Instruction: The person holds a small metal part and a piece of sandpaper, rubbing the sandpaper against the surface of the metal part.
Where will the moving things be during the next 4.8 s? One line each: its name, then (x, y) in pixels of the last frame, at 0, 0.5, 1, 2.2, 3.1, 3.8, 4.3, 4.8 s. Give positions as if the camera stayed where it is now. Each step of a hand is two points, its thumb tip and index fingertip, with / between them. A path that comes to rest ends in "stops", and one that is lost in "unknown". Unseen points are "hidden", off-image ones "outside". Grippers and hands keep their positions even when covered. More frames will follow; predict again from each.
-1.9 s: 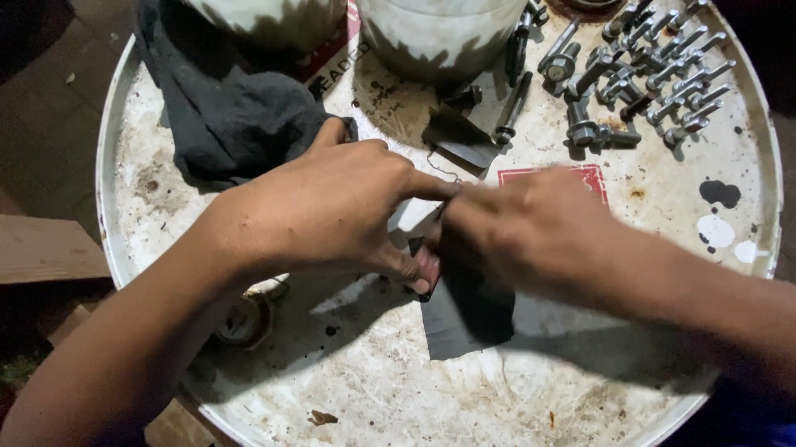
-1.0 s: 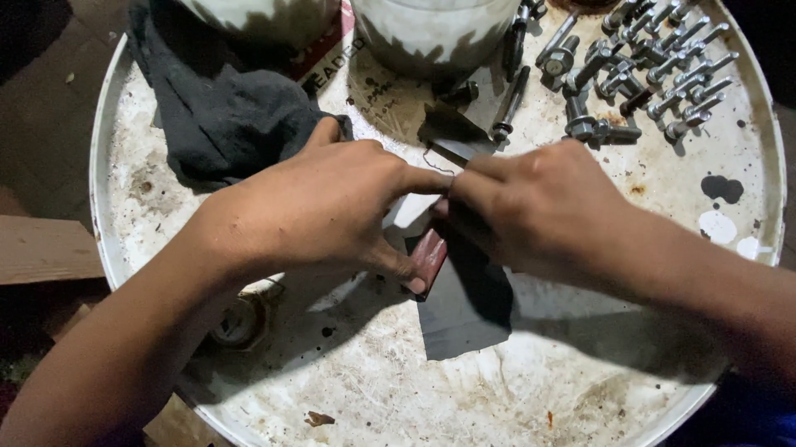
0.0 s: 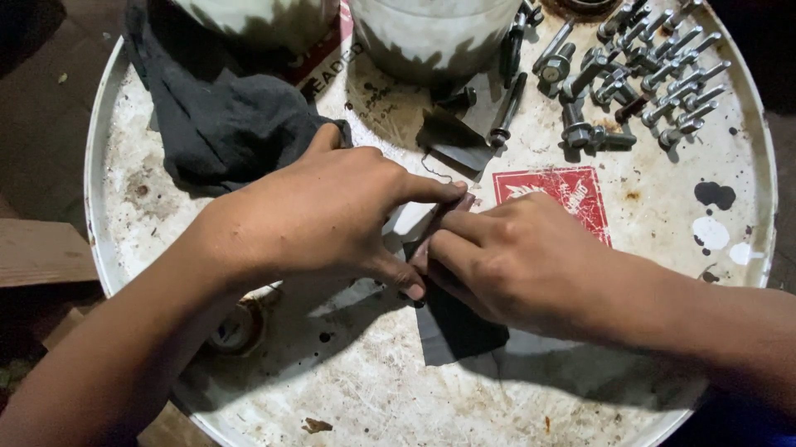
left hand: (411, 302)/(461, 195) (409, 292)/(476, 188) (405, 294)/(434, 218) (413, 288)/(438, 224) (407, 305)/(450, 203) (408, 295)/(435, 225) (415, 306)/(456, 205) (404, 295)/(448, 223)
right hand: (431, 271)/(451, 261) (429, 241)/(451, 226) (441, 210)/(461, 203) (438, 242)/(445, 219) (437, 260)/(448, 249) (444, 246)/(445, 226) (443, 271)/(447, 256) (437, 239)/(445, 222)

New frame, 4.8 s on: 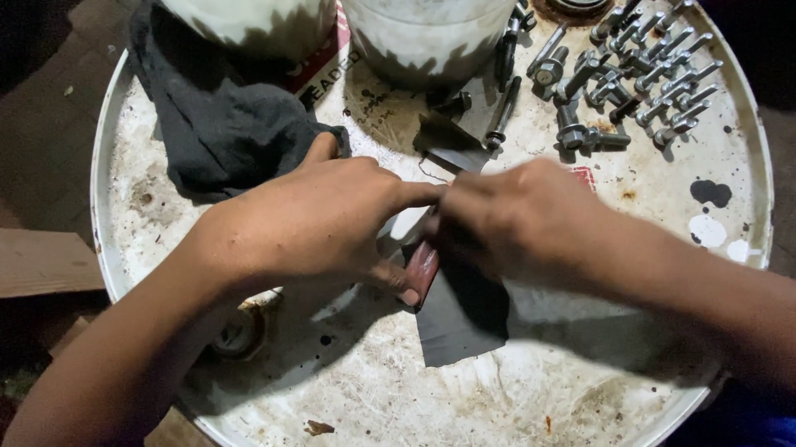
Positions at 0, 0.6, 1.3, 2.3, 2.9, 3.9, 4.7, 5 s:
left hand: (399, 295)/(442, 224) (404, 302)/(456, 201) (405, 293)/(451, 204) (405, 309)/(452, 192) (407, 309)/(451, 193) (397, 306)/(445, 220) (389, 291)/(434, 221) (393, 296)/(427, 229)
right hand: (431, 239)/(438, 223) (434, 262)/(434, 238) (439, 256)/(438, 241) (426, 269)/(435, 250) (437, 270)/(441, 248) (427, 234)/(434, 214) (430, 227)/(431, 201) (439, 220)/(449, 200)

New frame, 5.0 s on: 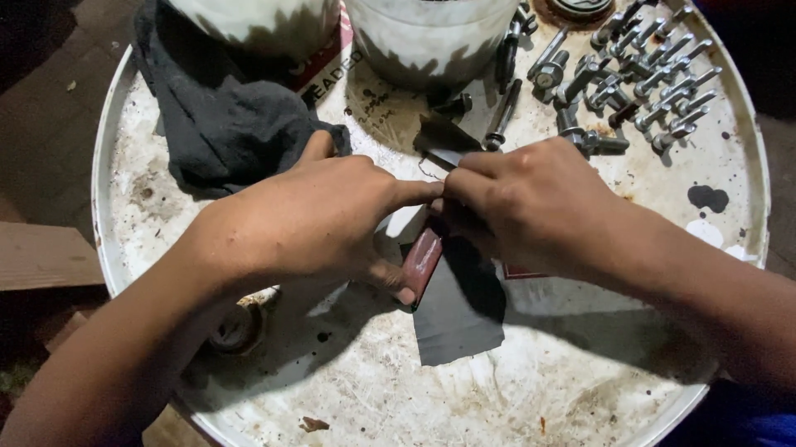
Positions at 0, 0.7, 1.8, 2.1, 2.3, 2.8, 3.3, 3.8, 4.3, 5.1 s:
left hand: (396, 293)/(431, 228) (401, 292)/(437, 221) (401, 293)/(434, 223) (396, 290)/(434, 217) (411, 299)/(460, 196) (406, 311)/(445, 193) (397, 298)/(445, 225) (391, 296)/(436, 228) (407, 310)/(450, 198) (395, 288)/(435, 230)
right hand: (443, 219)/(453, 200) (425, 231)/(439, 223) (435, 219)/(453, 202) (433, 212)/(459, 198) (415, 249)/(438, 245) (425, 268)/(445, 254) (423, 230)/(435, 216) (437, 228)/(436, 206) (421, 272)/(445, 257) (445, 258)/(435, 229)

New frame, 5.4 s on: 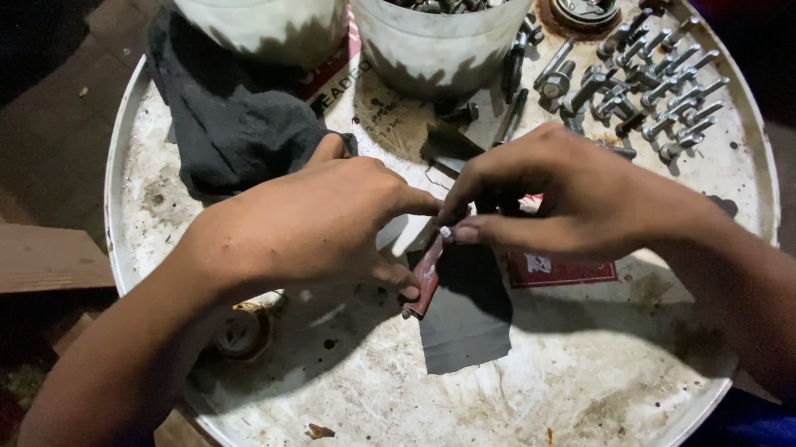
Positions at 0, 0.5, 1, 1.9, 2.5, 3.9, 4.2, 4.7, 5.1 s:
small steel hex bolt: (446, 232) (452, 221) (455, 218) (450, 226) (457, 244) hidden hidden hidden hidden
left hand: (415, 292)/(439, 247) (413, 292)/(440, 230) (414, 288)/(440, 236) (417, 297)/(452, 239) (417, 295)/(438, 250) (414, 291)/(420, 249) (410, 291)/(414, 251) (412, 291)/(459, 207) (409, 280)/(416, 258)
right hand: (456, 240)/(435, 225) (469, 212)/(445, 197) (468, 209)/(446, 196) (463, 217)/(444, 204) (470, 259)/(442, 230) (454, 257)/(450, 238) (457, 257)/(443, 234) (462, 310)/(407, 284) (453, 252)/(436, 219)

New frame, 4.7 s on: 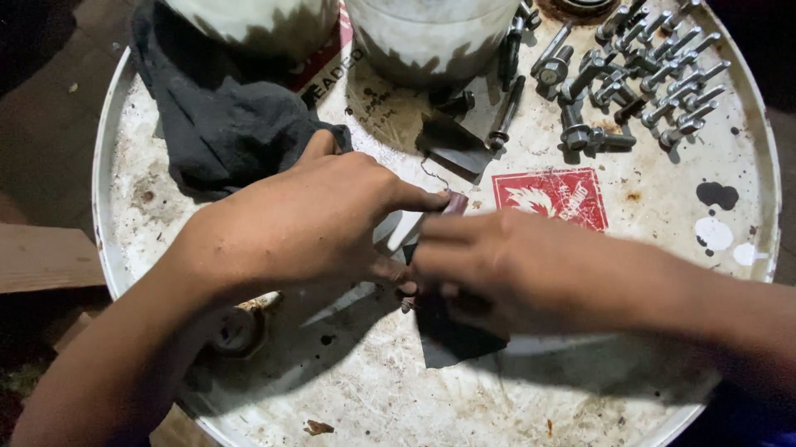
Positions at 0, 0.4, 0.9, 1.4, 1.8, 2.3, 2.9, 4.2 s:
left hand: (406, 286)/(453, 200) (404, 276)/(411, 254) (408, 285)/(451, 209) (401, 287)/(410, 242) (403, 284)/(453, 206) (408, 284)/(430, 229) (402, 287)/(412, 250) (400, 277)/(459, 209)
right hand: (459, 305)/(402, 280) (449, 246)/(430, 213) (443, 298)/(418, 280) (445, 289)/(421, 270) (451, 297)/(425, 277) (438, 271)/(424, 249) (443, 256)/(424, 242) (448, 291)/(430, 279)

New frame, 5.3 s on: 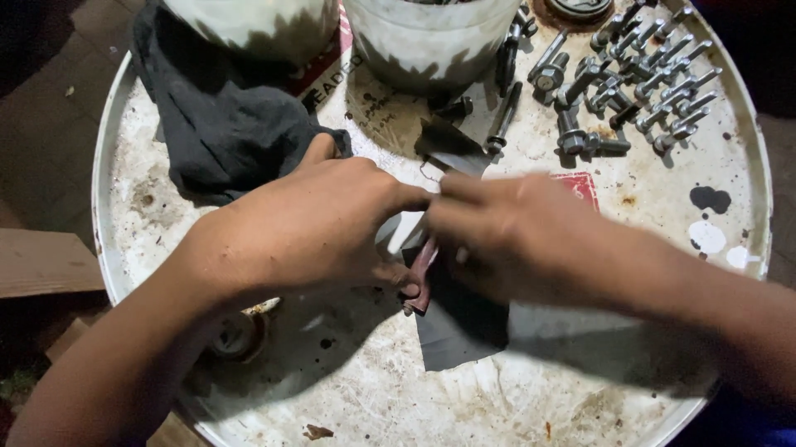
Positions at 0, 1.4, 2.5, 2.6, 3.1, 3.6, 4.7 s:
left hand: (407, 286)/(409, 245) (411, 292)/(424, 240) (415, 290)/(447, 217) (412, 291)/(411, 239) (412, 291)/(449, 210) (413, 291)/(423, 233) (416, 298)/(420, 239)
right hand: (453, 255)/(434, 236) (447, 260)/(431, 240) (459, 307)/(432, 287) (460, 257)/(439, 239) (455, 301)/(437, 283) (458, 244)/(445, 220) (440, 282)/(434, 259)

